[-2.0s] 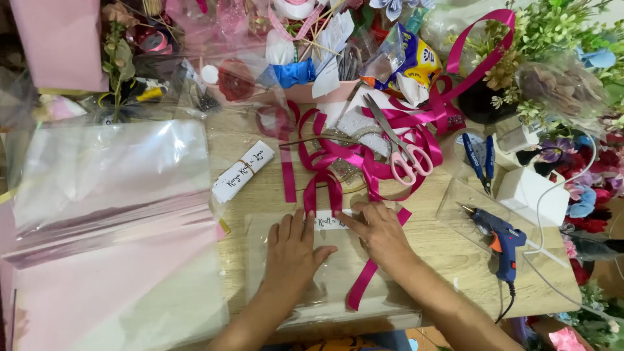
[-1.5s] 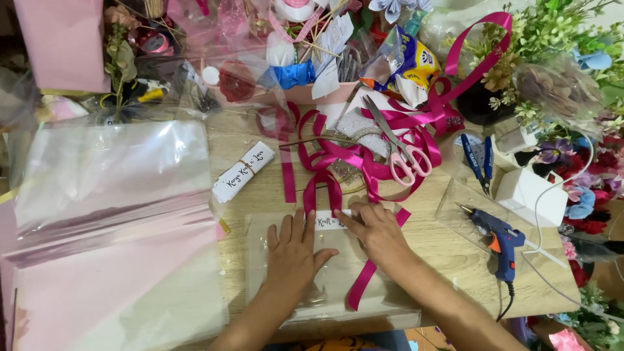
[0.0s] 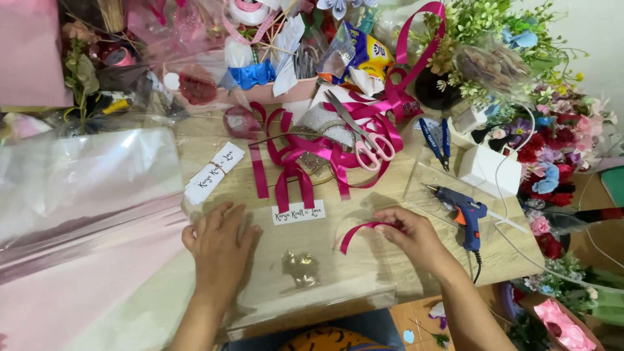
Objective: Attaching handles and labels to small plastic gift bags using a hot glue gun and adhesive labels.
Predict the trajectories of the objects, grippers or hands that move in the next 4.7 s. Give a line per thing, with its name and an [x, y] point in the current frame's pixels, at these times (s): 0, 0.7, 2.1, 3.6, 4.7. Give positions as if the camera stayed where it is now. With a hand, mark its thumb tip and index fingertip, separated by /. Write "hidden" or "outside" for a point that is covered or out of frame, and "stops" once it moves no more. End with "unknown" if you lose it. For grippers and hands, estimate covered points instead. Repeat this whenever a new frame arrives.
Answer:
clear plastic gift bag with label: [307, 265] [307, 265] [307, 265] [299, 264] [288, 278]
short magenta ribbon strip: [367, 224] [405, 234] [427, 250] stops
left hand: [255, 226]/[247, 209] [303, 244]/[297, 222] [390, 232]/[401, 262] [230, 261]/[224, 258] [217, 281]/[254, 256]
right hand: [382, 232]/[373, 217] [417, 237]/[431, 211] [385, 211]/[376, 213] [344, 266]/[343, 245] [274, 257]/[283, 270]

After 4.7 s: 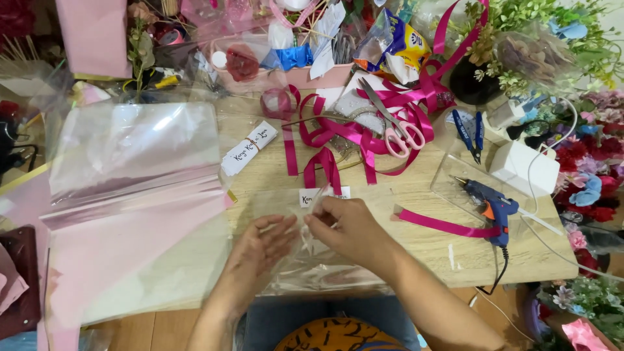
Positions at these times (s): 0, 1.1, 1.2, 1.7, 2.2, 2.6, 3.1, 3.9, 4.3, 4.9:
clear plastic gift bag with label: [317, 244] [396, 235] [392, 240] [323, 244] [328, 244] [336, 241] [330, 243] [323, 236] stops
short magenta ribbon strip: [449, 227] [449, 227] [449, 227] [449, 227] [449, 227] [449, 227] [449, 227] [449, 227] [449, 227] [463, 225]
left hand: [254, 234]/[286, 220] [276, 245]/[305, 235] [289, 258]/[287, 219] [273, 277]/[231, 212] [252, 233]/[232, 204] [328, 274]/[316, 234] [333, 302]/[321, 239] [328, 285]/[309, 245] [356, 248]/[359, 232] [443, 205]/[424, 199]
right hand: [306, 220]/[314, 233] [541, 236]/[500, 234] [496, 194]/[485, 213] [390, 212]/[392, 197] [389, 219]/[399, 188] [393, 209]/[403, 182] [368, 235]/[373, 213] [365, 227]/[377, 191] [368, 228]/[374, 199] [491, 209]/[512, 215]

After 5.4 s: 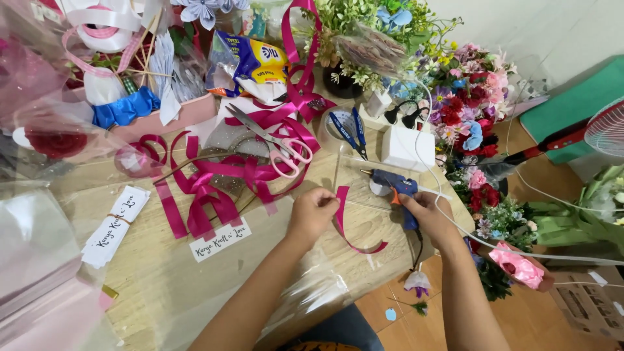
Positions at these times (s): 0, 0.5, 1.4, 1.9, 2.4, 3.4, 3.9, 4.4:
short magenta ribbon strip: [344, 237] [323, 252] [331, 258] [329, 259] [331, 260] [327, 208] stops
blue hot glue gun: [399, 185] [396, 210] [381, 208] [374, 208] [365, 203] [403, 228] [386, 238] [384, 239]
left hand: [336, 202]/[336, 198] [331, 224]/[326, 218] [333, 228]/[325, 218] [333, 226]/[325, 218] [331, 226]/[324, 220] [323, 209]/[315, 175] [318, 207]/[305, 174] [316, 208]/[304, 174]
right hand: [401, 199]/[408, 204] [395, 222]/[398, 229] [380, 222]/[385, 220] [372, 226]/[384, 217] [363, 223]/[377, 212] [396, 240]/[399, 242] [385, 253]/[391, 249] [388, 258]/[393, 251]

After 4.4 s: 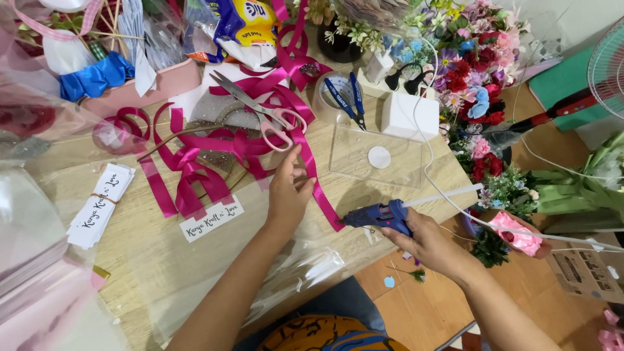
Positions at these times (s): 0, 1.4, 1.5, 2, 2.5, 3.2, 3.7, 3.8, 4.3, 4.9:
short magenta ribbon strip: [316, 187] [315, 187] [314, 187] [309, 179] [292, 200] [246, 221] [245, 194] [236, 215] [243, 240] [211, 239]
blue hot glue gun: [382, 215] [405, 193] [409, 187] [399, 160] stops
left hand: [311, 183]/[297, 147] [310, 185]/[294, 150] [309, 185]/[293, 150] [311, 189]/[284, 148] [300, 228]/[275, 176] [255, 237]/[220, 187] [205, 256]/[206, 239] [203, 223]/[207, 203] [224, 248]/[236, 231] [177, 268]/[184, 257]
right hand: [386, 234]/[391, 226] [408, 206]/[411, 217] [414, 198]/[411, 210] [401, 164]/[390, 178] [318, 217]/[304, 216] [284, 257]/[289, 259] [275, 209]/[278, 209] [270, 222]/[273, 222] [270, 242]/[266, 243] [256, 241]/[247, 235]

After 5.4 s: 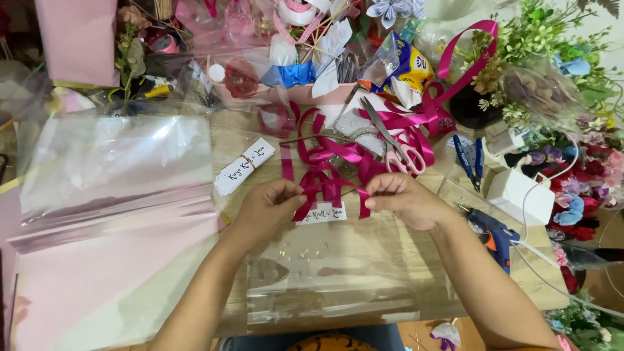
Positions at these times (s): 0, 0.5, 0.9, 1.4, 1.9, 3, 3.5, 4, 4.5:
short magenta ribbon strip: [333, 182] [322, 169] [321, 168] [322, 167] [322, 167] [322, 167] [323, 167] [322, 167] [317, 169]
left hand: [305, 205]/[307, 199] [305, 197]/[307, 194] [307, 199]/[310, 189] [309, 199]/[314, 189] [308, 195]/[313, 185] [310, 198]/[312, 185] [340, 235]/[316, 201] [341, 233]/[312, 202] [337, 247]/[308, 210]
right hand: [367, 205]/[365, 198] [342, 200]/[348, 183] [340, 201]/[346, 187] [338, 201]/[344, 191] [337, 200]/[343, 189] [338, 201]/[343, 188] [345, 220]/[339, 195] [345, 223]/[338, 196] [350, 220]/[346, 195]

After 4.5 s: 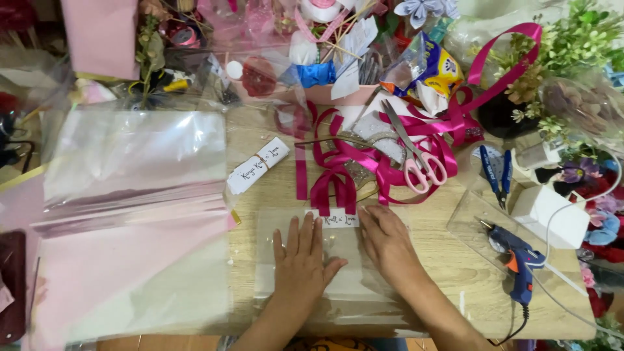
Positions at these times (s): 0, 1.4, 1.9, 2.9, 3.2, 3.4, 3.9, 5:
bundle of white printed labels: [258, 165] [258, 165] [258, 165] [274, 161] [271, 163] stops
left hand: [346, 260]/[318, 220] [272, 235]/[249, 207] [269, 235]/[254, 206] [276, 172]/[276, 154] [276, 174]/[275, 156] [277, 173]/[270, 148] [276, 175]/[267, 150] [274, 172]/[270, 153]
right hand: [361, 233]/[359, 207] [361, 262]/[371, 221] [359, 259]/[368, 219] [333, 212]/[326, 199] [286, 161]/[289, 158] [283, 159]/[285, 159] [285, 163]/[288, 148] [282, 154]/[282, 151]

